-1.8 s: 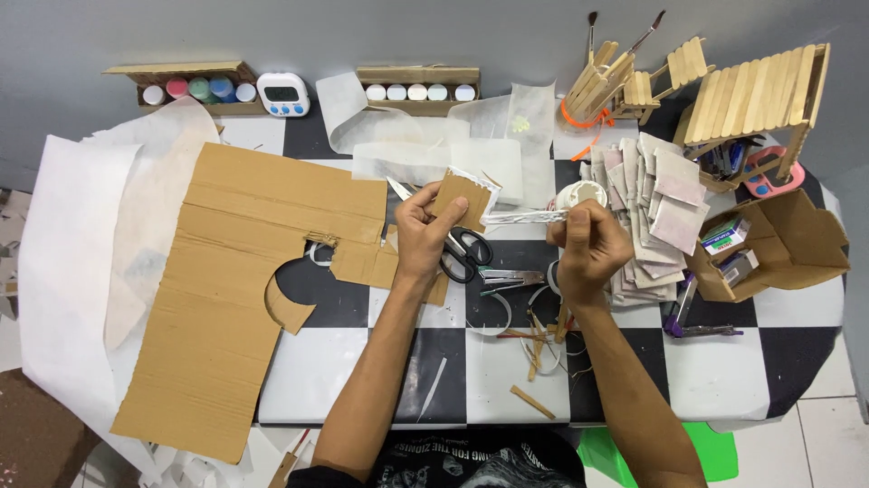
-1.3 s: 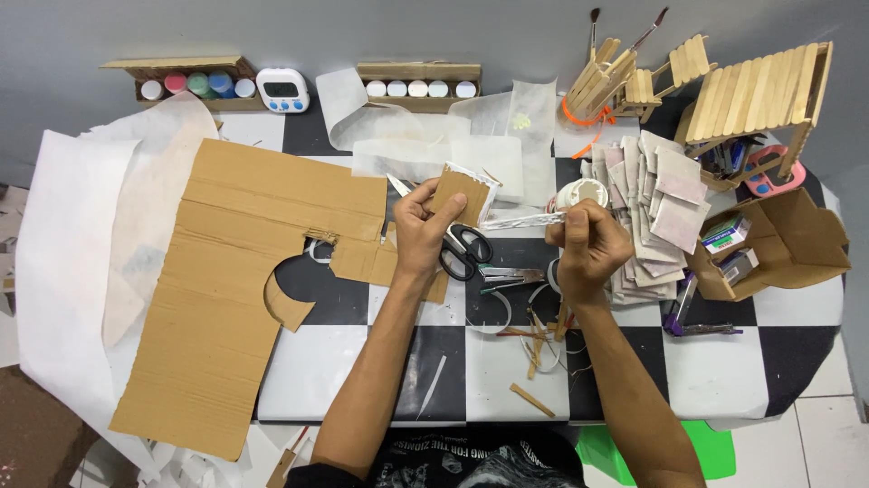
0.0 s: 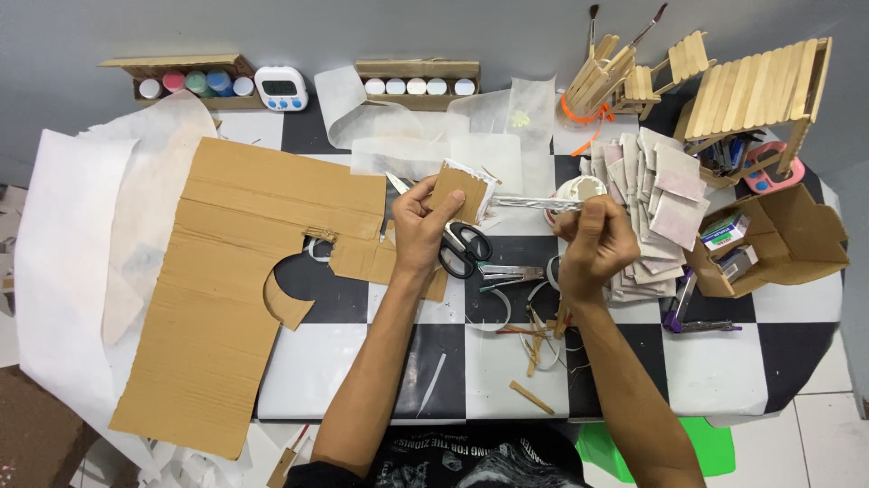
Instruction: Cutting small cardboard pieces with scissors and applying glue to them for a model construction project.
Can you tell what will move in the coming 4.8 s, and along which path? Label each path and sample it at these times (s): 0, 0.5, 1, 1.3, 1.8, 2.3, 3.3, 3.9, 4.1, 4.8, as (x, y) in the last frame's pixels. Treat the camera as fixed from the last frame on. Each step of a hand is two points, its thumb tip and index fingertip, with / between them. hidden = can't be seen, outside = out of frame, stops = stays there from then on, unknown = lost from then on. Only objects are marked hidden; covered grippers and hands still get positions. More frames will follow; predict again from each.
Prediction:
glue-coated applicator stick: (546, 203) (546, 206) (527, 207) (530, 212) (635, 189) (604, 192) (571, 198) (559, 202) (556, 201) (550, 202)
left hand: (465, 192)/(460, 174) (464, 192)/(459, 174) (452, 189)/(448, 175) (455, 186)/(449, 170) (459, 188)/(436, 179) (464, 190)/(430, 177) (473, 193)/(434, 160) (481, 198)/(437, 153) (481, 199)/(437, 154) (483, 202)/(444, 157)
right hand: (599, 201)/(572, 215) (600, 203)/(578, 219) (572, 201)/(552, 211) (583, 208)/(563, 219) (696, 180)/(675, 205) (586, 191)/(601, 196) (631, 191)/(605, 215) (615, 205)/(590, 217) (610, 204)/(589, 217) (605, 203)/(582, 216)

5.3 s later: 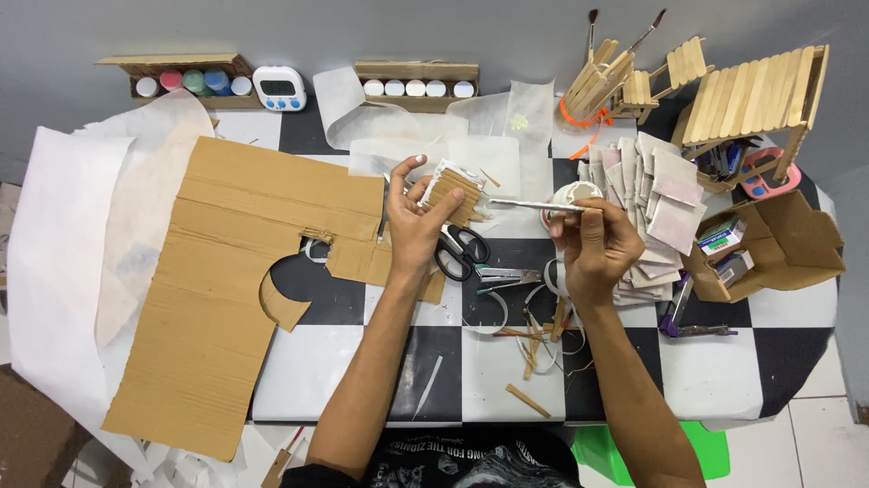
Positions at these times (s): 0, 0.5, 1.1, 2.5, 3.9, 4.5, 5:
glue-coated applicator stick: (542, 205) (530, 203) (530, 204) (614, 200) (592, 200) (626, 204) (531, 206)
left hand: (464, 193)/(424, 158) (464, 193)/(424, 158) (467, 195)/(427, 157) (469, 195)/(431, 162) (472, 197)/(434, 164) (479, 201)/(441, 164) (458, 193)/(422, 164)
right hand: (592, 209)/(578, 206) (570, 219)/(565, 209) (570, 218)/(563, 210) (637, 182)/(629, 197) (592, 183)/(600, 198) (689, 201)/(666, 214) (572, 213)/(563, 208)

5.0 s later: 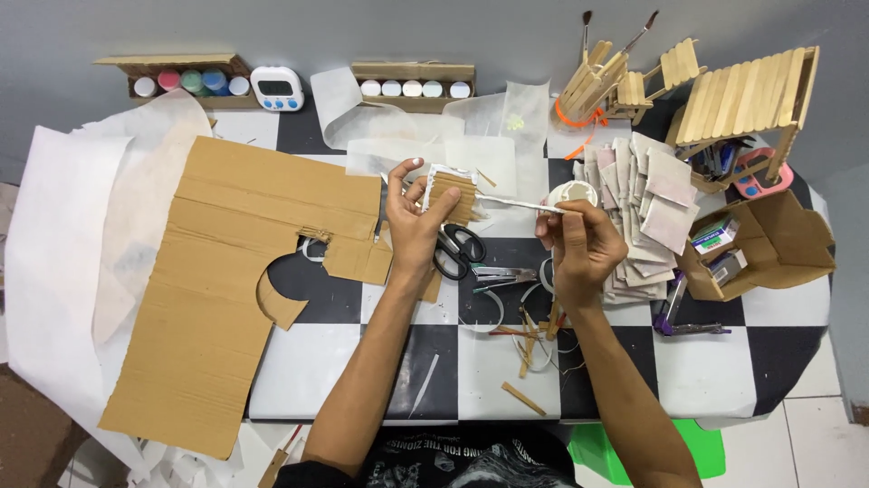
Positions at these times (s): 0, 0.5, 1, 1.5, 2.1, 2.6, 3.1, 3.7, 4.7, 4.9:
glue-coated applicator stick: (527, 205) (519, 198) (513, 199) (527, 203) (529, 202) (627, 185) (603, 187) (585, 196) (556, 209) (525, 221)
right hand: (568, 211)/(558, 206) (554, 213)/(552, 198) (553, 213)/(548, 201) (574, 203)/(558, 204) (579, 202)/(563, 203) (696, 183)/(675, 193) (614, 177)/(623, 186) (585, 193)/(593, 205) (619, 190)/(591, 216) (583, 210)/(560, 228)

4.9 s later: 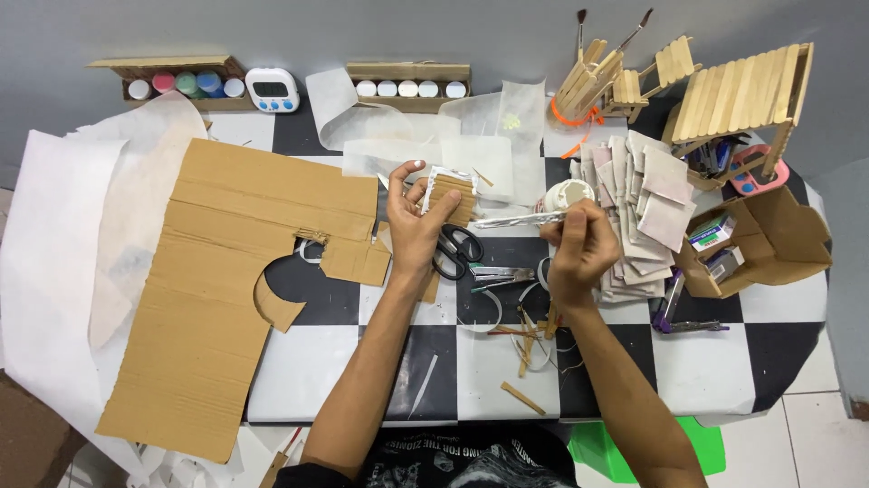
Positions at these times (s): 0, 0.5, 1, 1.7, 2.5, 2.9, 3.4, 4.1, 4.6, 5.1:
right hand: (581, 207)/(558, 226) (570, 213)/(552, 224) (558, 212)/(542, 227) (558, 211)/(543, 225) (555, 212)/(540, 228) (557, 209)/(541, 227) (573, 207)/(550, 222) (562, 212)/(549, 209) (562, 205)/(545, 208) (578, 204)/(559, 206)

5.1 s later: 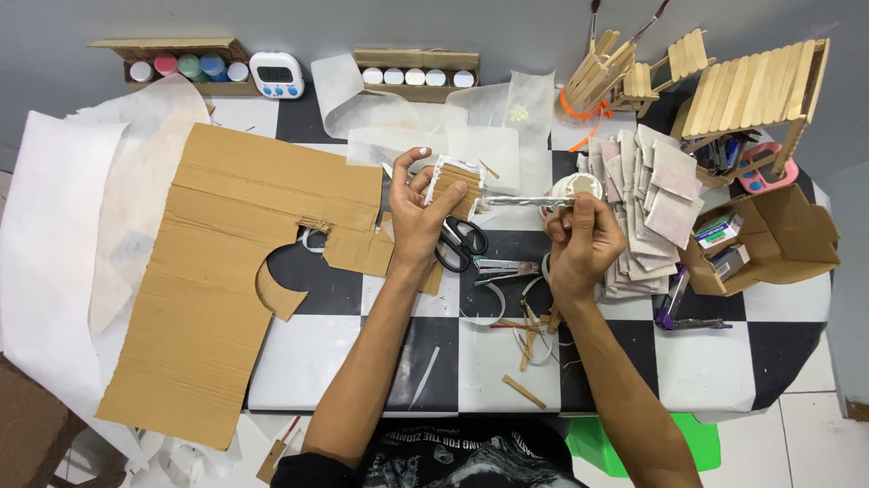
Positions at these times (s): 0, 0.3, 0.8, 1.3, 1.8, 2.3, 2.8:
glue-coated applicator stick: (532, 201) (524, 206) (537, 197) (539, 198) (546, 197) (531, 205) (631, 186)
right hand: (585, 198)/(567, 199) (571, 200)/(553, 203) (587, 198)/(568, 199) (591, 200)/(571, 201) (598, 202)/(579, 200) (576, 201)/(558, 205) (691, 184)/(670, 194)

